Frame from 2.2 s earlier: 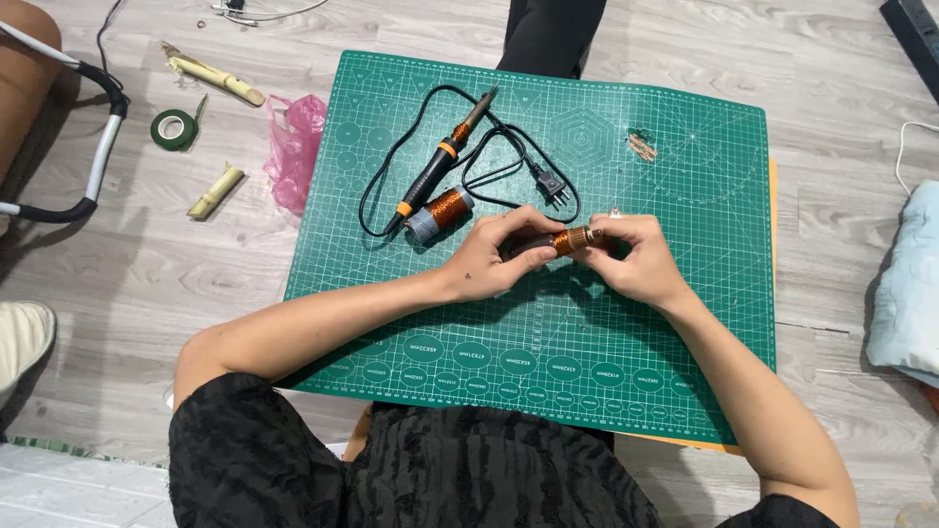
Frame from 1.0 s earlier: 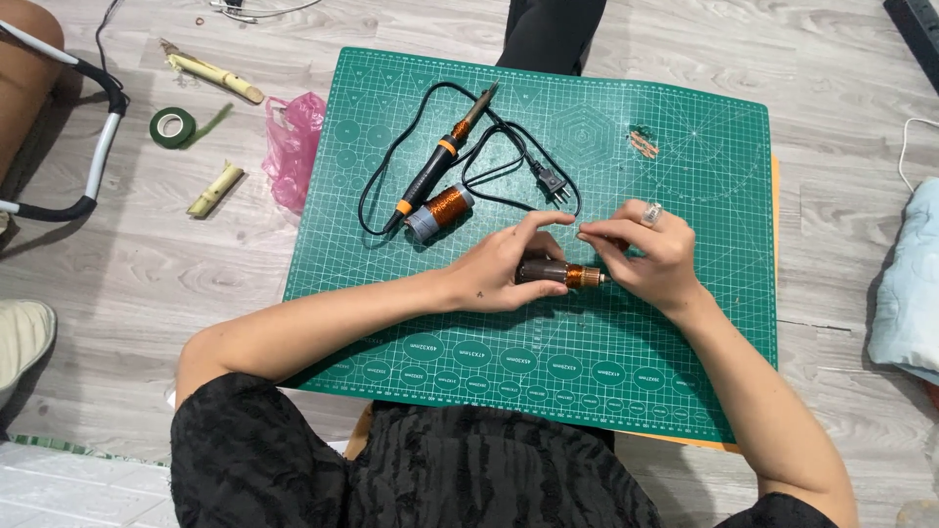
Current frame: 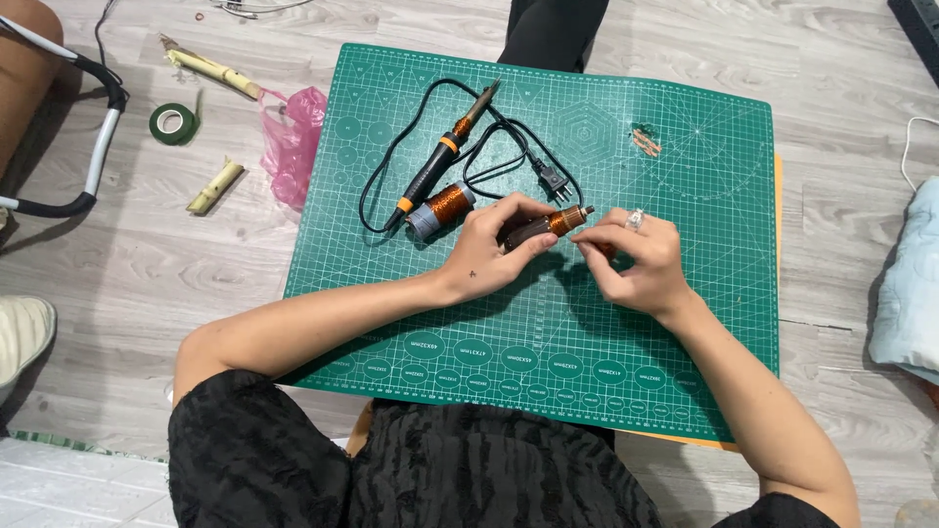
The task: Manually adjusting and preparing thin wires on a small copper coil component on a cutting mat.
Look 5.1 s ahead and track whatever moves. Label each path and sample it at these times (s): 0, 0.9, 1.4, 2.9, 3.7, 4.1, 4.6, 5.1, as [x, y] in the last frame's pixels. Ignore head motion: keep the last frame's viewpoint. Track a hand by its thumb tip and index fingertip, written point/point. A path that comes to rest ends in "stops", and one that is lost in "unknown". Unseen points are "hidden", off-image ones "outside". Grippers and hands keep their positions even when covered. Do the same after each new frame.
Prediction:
dark-handled cylindrical tool with copper coil: [552, 226] [565, 278] [563, 286] [548, 222] [548, 225] [550, 227] [557, 240] [557, 240]
small copper wire bobbin: hidden hidden hidden [595, 250] hidden hidden hidden [611, 233]
left hand: [553, 240]/[554, 213] [565, 287]/[575, 267] [563, 301]/[573, 244] [542, 222]/[556, 205] [548, 226]/[555, 208] [548, 225]/[556, 208] [553, 239]/[563, 218] [551, 242]/[563, 224]
right hand: [583, 235]/[581, 245] [581, 230]/[578, 229] [582, 242]/[585, 240] [582, 241]/[574, 249] [578, 240]/[560, 243] [578, 248]/[560, 255] [587, 248]/[574, 254] [589, 249]/[589, 243]

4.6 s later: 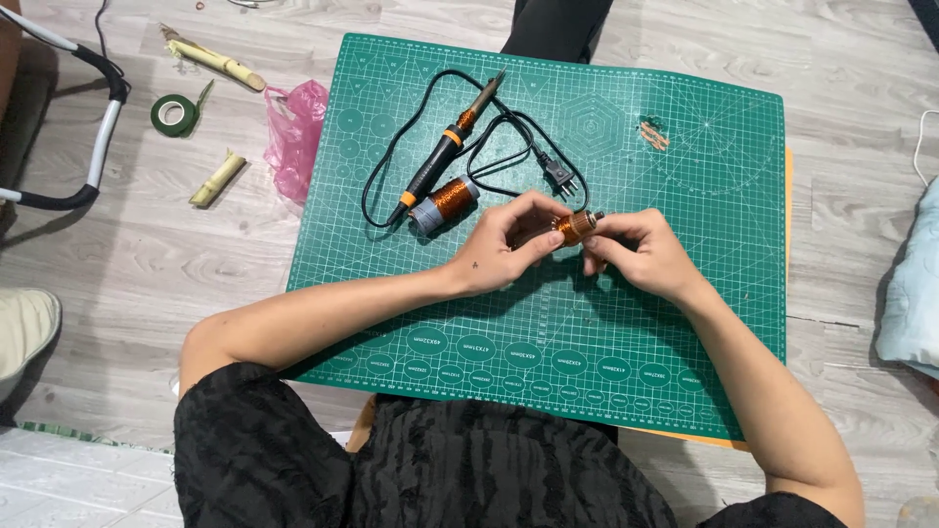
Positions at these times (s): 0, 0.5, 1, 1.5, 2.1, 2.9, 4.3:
dark-handled cylindrical tool with copper coil: [562, 233] [561, 234] [566, 250] [569, 257] [562, 239] [557, 227] [568, 263]
left hand: [558, 232]/[568, 212] [556, 235]/[567, 217] [570, 263]/[579, 237] [574, 270]/[581, 249] [568, 253]/[576, 227] [554, 224]/[568, 202] [573, 281]/[580, 234]
right hand: [592, 242]/[578, 248] [593, 243]/[594, 237] [589, 249]/[591, 245] [578, 244]/[583, 242] [597, 240]/[586, 239] [591, 238]/[583, 246] [589, 228]/[590, 240]

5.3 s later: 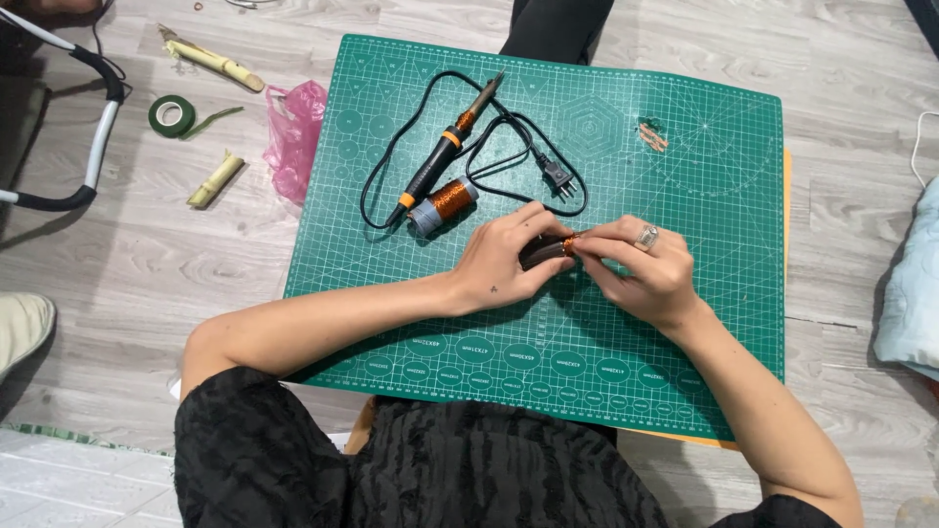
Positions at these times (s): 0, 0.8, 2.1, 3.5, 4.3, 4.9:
dark-handled cylindrical tool with copper coil: [559, 248] [563, 250] [562, 245] [558, 228] [538, 207] [543, 214]
small copper wire bobbin: hidden hidden [630, 224] [606, 253] [598, 232] [599, 239]
left hand: [567, 262]/[567, 236] [567, 264]/[574, 235] [570, 255]/[577, 233] [560, 239]/[585, 221] [553, 217]/[561, 210] [567, 235]/[567, 219]
right hand: [582, 237]/[578, 247] [603, 232]/[590, 229] [628, 227]/[603, 205] [581, 252]/[580, 242] [579, 235]/[587, 220] [579, 231]/[584, 229]

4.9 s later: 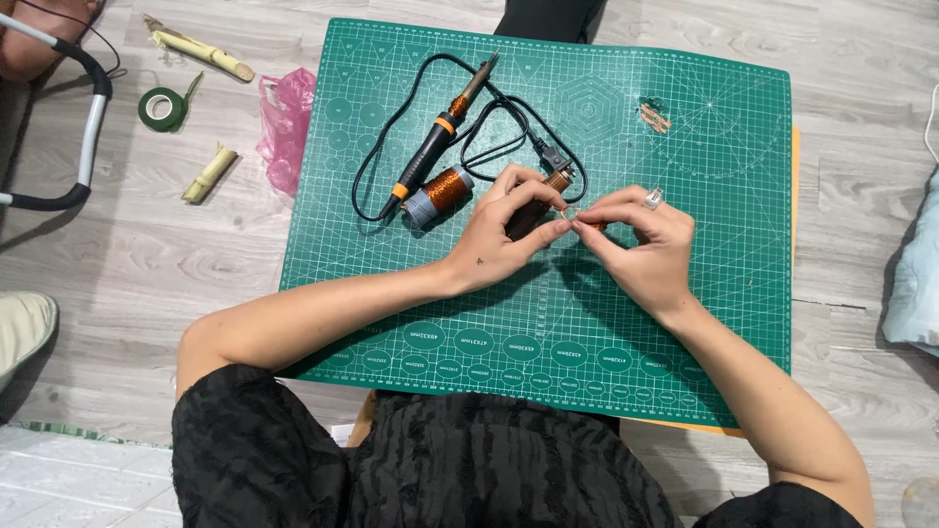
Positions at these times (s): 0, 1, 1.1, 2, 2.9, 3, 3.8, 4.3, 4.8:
small copper wire bobbin: [597, 226] hidden hidden [606, 226] hidden hidden [590, 244] stops
left hand: [563, 223]/[563, 206] [570, 233]/[560, 224] [570, 235]/[560, 226] [561, 218]/[563, 217] [557, 214]/[565, 213] [558, 213]/[565, 212] [556, 212]/[567, 206] [561, 222]/[566, 218] [562, 225]/[565, 223]
right hand: [577, 218]/[581, 215] [579, 226]/[579, 209] [577, 224]/[578, 206] [583, 216]/[586, 210] [585, 217]/[578, 202] stops

